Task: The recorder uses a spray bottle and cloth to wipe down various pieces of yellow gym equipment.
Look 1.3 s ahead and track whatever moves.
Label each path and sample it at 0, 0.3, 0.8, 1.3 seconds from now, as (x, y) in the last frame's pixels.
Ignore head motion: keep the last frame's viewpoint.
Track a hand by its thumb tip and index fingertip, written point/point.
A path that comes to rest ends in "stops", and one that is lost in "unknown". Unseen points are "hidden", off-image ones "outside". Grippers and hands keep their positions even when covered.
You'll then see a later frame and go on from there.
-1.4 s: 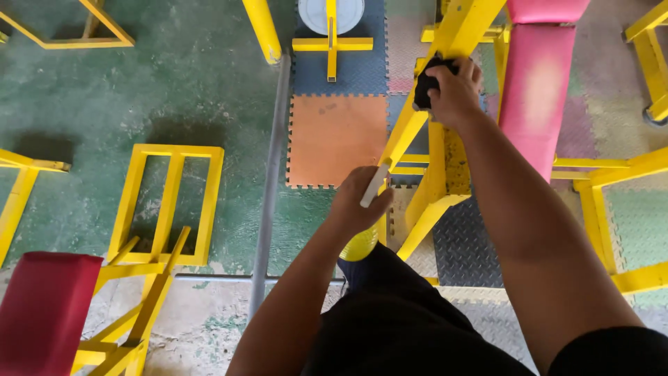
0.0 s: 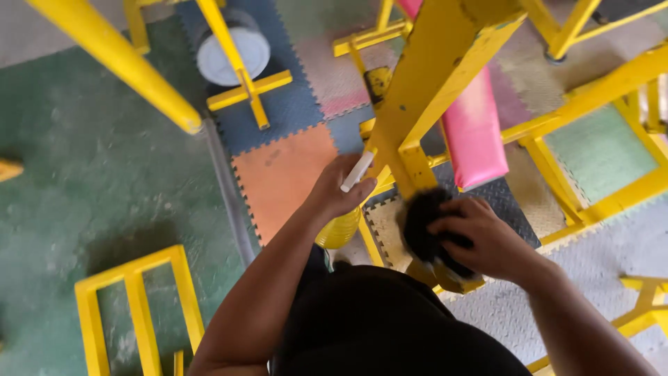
yellow spray bottle with white nozzle: (343, 211) (350, 159) (292, 120) (311, 113)
black cleaning cloth: (432, 230) (504, 148) (392, 132) (452, 25)
left hand: (372, 185)/(367, 168) (378, 136)/(379, 117) (326, 107)/(334, 91) (342, 97)/(350, 84)
right hand: (448, 245)/(436, 227) (525, 174)/(529, 152) (391, 144)/(429, 127) (408, 68)/(411, 28)

